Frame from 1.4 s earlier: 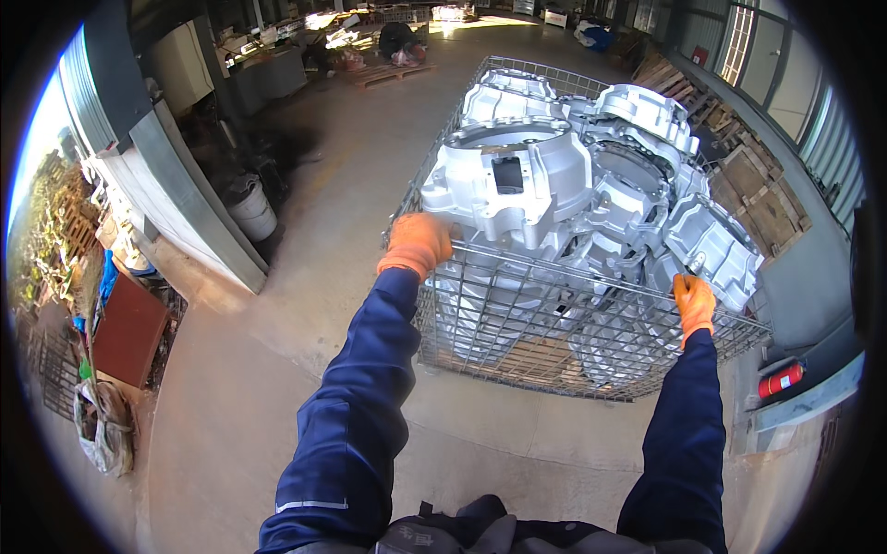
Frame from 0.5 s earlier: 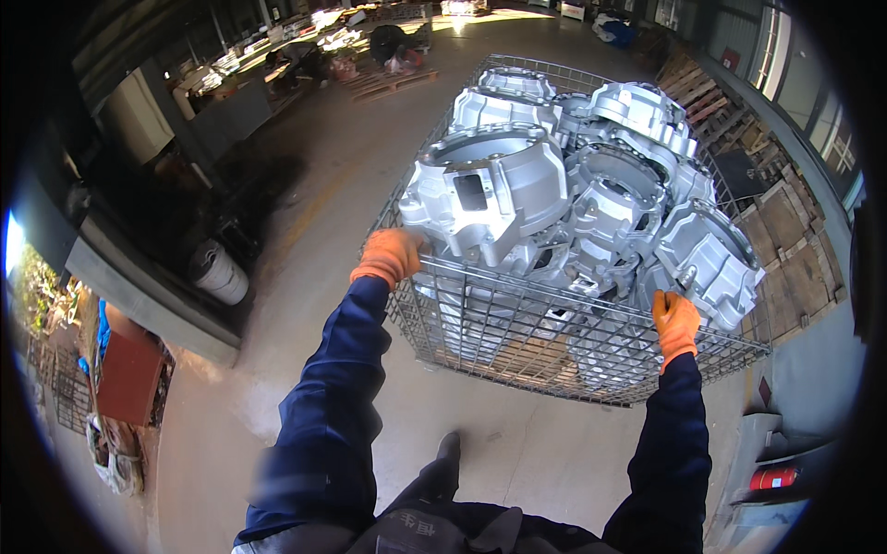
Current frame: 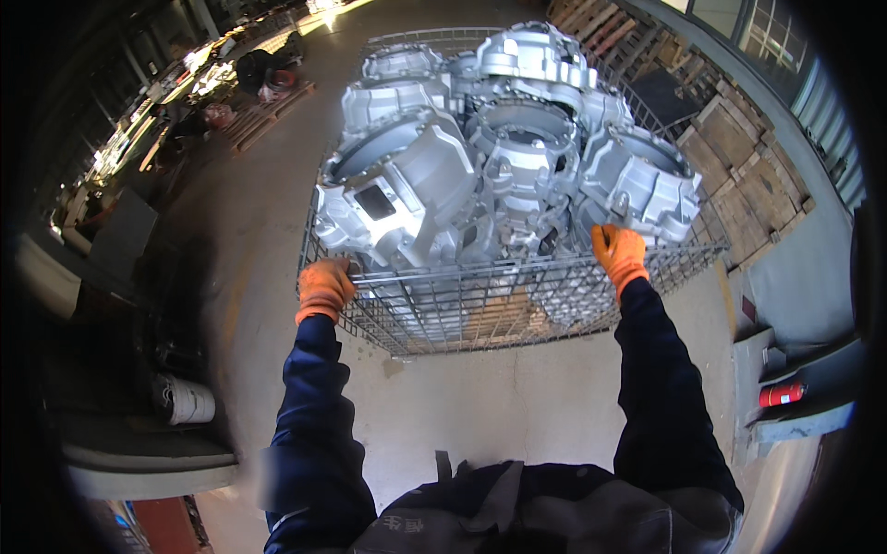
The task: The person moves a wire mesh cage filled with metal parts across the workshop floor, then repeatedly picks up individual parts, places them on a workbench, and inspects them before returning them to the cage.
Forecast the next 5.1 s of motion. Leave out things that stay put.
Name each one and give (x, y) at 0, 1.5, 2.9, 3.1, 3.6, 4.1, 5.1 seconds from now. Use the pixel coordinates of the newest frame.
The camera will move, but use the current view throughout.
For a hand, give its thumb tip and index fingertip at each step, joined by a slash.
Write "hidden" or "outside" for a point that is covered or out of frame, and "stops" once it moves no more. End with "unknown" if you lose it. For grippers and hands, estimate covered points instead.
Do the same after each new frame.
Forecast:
wire mesh cage of metal housings: (506, 194) (551, 198) (500, 146) (491, 142) (471, 112) (442, 122) (359, 129)
left hand: (345, 279)/(345, 272) (355, 285)/(350, 272) (345, 225)/(341, 220) (338, 224)/(332, 218) (318, 200)/(317, 199) (302, 212)/(298, 208) (249, 221)/(246, 220)
right hand: (594, 228)/(605, 240) (692, 224)/(691, 215) (646, 164)/(644, 160) (628, 162)/(628, 157) (595, 124)/(594, 120) (583, 125)/(583, 121) (501, 118)/(503, 117)

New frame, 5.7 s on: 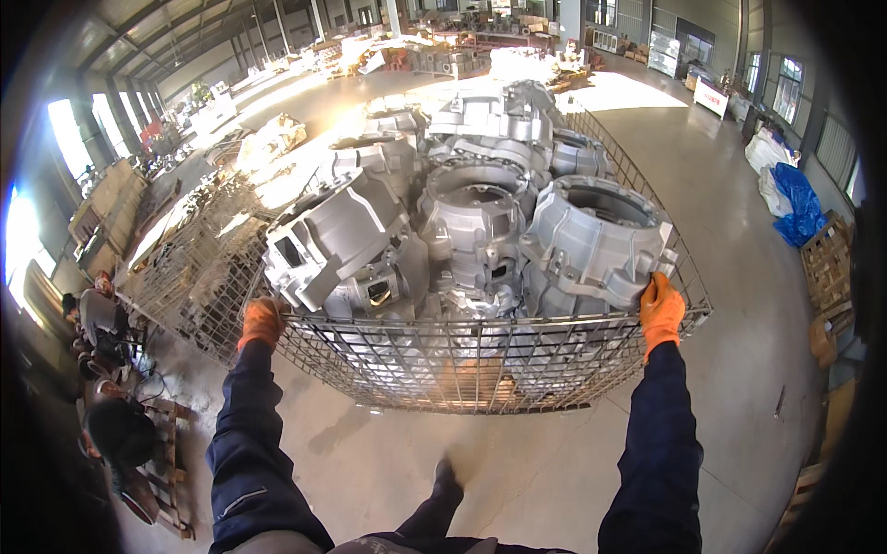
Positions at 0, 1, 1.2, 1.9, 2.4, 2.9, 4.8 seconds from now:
wire mesh cage of metal housings: (474, 256) (363, 221) (333, 211) (297, 193) (297, 177) (287, 176) (294, 160)
left hand: (280, 319)/(282, 313) (235, 286)/(240, 282) (218, 271)/(221, 269) (208, 252)/(206, 255) (210, 238)/(212, 239) (210, 242)/(208, 244) (210, 229)/(212, 228)
right hand: (650, 282)/(651, 276) (528, 249)/(532, 241) (503, 225)/(508, 218) (423, 202)/(430, 197) (418, 169)/(423, 170) (408, 171)/(413, 172) (415, 161)/(417, 159)

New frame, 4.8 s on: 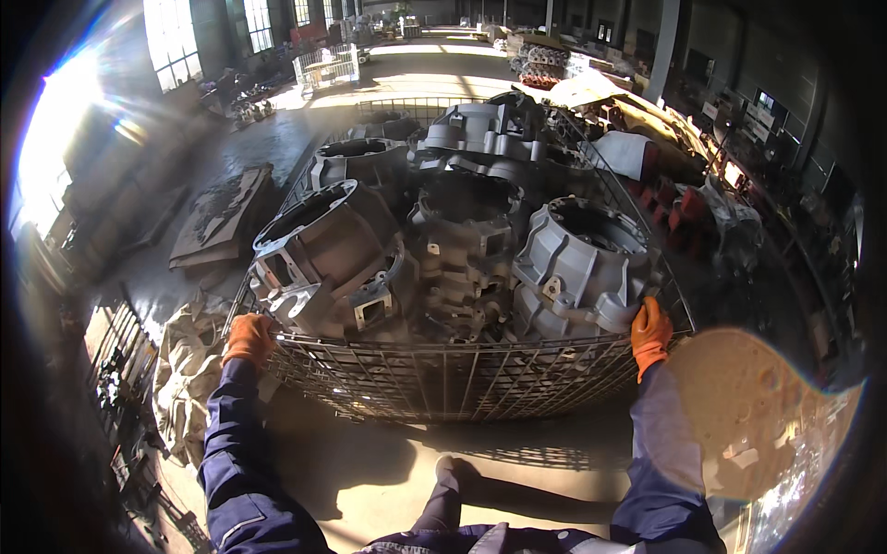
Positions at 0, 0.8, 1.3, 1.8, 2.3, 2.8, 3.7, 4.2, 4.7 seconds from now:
wire mesh cage of metal housings: (460, 263) (451, 244) (448, 236) (440, 216) (427, 228) (422, 218) (415, 207) (431, 222) (449, 229)
left hand: (272, 337)/(274, 332) (276, 319)/(276, 313) (279, 309)/(283, 305) (279, 295)/(278, 292) (276, 298)/(279, 294) (276, 301)/(277, 294) (282, 290)/(283, 289) (286, 294)/(282, 295) (293, 293)/(292, 293)
right hand: (643, 309)/(643, 304) (616, 290)/(618, 284) (612, 279)/(614, 275) (599, 256)/(602, 250) (593, 261)/(597, 254) (590, 256)/(594, 255) stops

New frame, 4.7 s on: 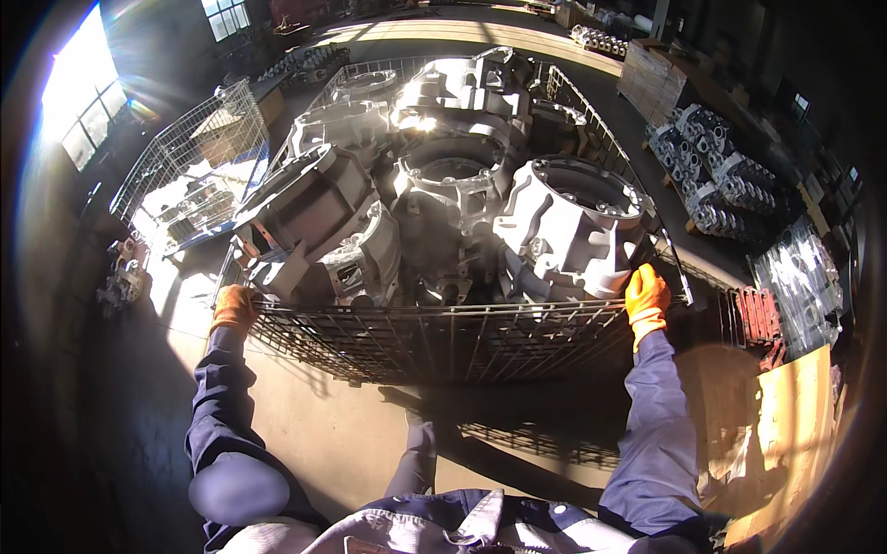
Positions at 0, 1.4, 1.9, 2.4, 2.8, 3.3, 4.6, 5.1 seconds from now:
wire mesh cage of metal housings: (450, 224) (412, 283) (403, 273) (418, 239) (441, 203) (513, 209) (567, 214) (572, 183)
left hand: (254, 303)/(253, 301) (253, 318)/(253, 312) (245, 318)/(248, 308) (244, 313)/(249, 301) (239, 304)/(245, 293) (258, 316)/(238, 310) (533, 303)/(508, 307) (555, 277)/(523, 294)
right hand: (636, 271)/(640, 276) (620, 279)/(625, 276) (631, 278)/(638, 270) (627, 274)/(632, 276) (636, 261)/(641, 266) (662, 259)/(667, 269) (750, 353)/(747, 356) (758, 257)/(756, 264)

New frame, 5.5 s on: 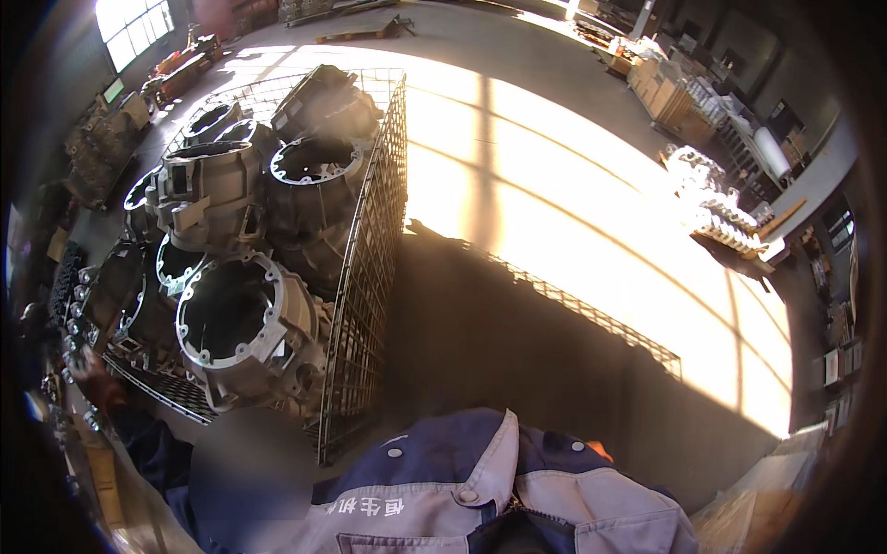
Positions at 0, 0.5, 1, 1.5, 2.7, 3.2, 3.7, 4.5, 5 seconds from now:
wire mesh cage of metal housings: (256, 249) (374, 117) (360, 72) (357, 61) (372, 44) (346, 33) (319, 29) (331, 34) (321, 37)
left hand: (93, 344)/(80, 347) (377, 81)/(372, 83) (415, 37)/(401, 43) (392, 33)/(378, 42) (390, 37)/(384, 42) (384, 28)/(385, 31) (376, 11)/(378, 14) stops
right hand: (572, 447)/(574, 454) (597, 235)/(596, 245) (580, 158)/(579, 166) (577, 123)/(576, 130) (479, 22)/(480, 26) (347, 9)/(344, 9) (304, 25)/(304, 24) (299, 31)/(298, 33) (294, 31)/(296, 30)

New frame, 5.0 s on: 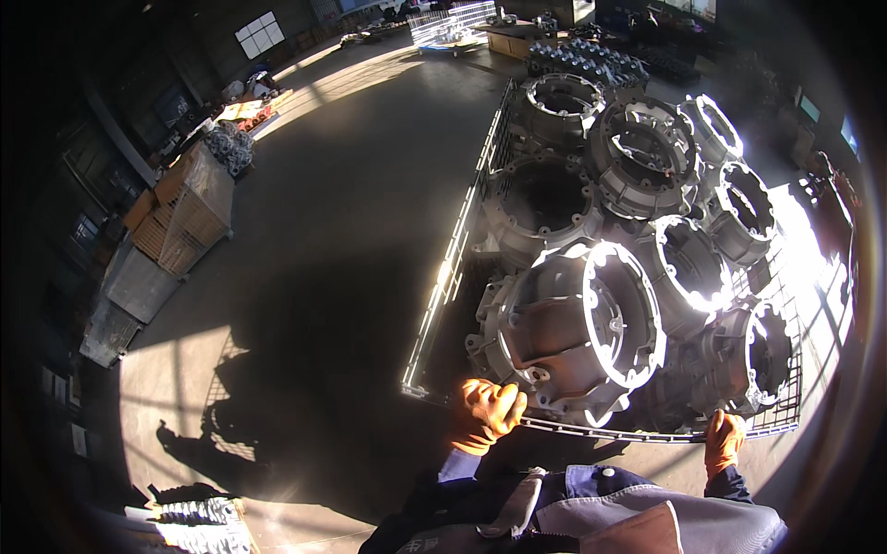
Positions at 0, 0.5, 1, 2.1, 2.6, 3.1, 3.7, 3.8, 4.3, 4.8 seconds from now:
wire mesh cage of metal housings: (617, 256) (636, 247) (646, 243) (645, 251) (663, 260) (694, 283) (692, 298) (692, 293) (690, 310) (705, 330)
left hand: (522, 393)/(511, 397) (534, 383)/(523, 380) (534, 386)/(527, 380) (543, 372)/(547, 363) (552, 378)/(553, 370) (570, 388)/(562, 386) (550, 396)/(543, 392) (549, 395)/(541, 390) (559, 389)/(555, 381) (551, 401)/(545, 391)
right hand: (719, 413)/(718, 428) (724, 401)/(717, 415) (734, 396)/(728, 398) (737, 386)/(726, 391) (741, 389)/(733, 393) (742, 400)/(738, 410) (735, 408)/(731, 421) (735, 406)/(733, 420) (733, 401)/(731, 413) (737, 412)/(734, 423)

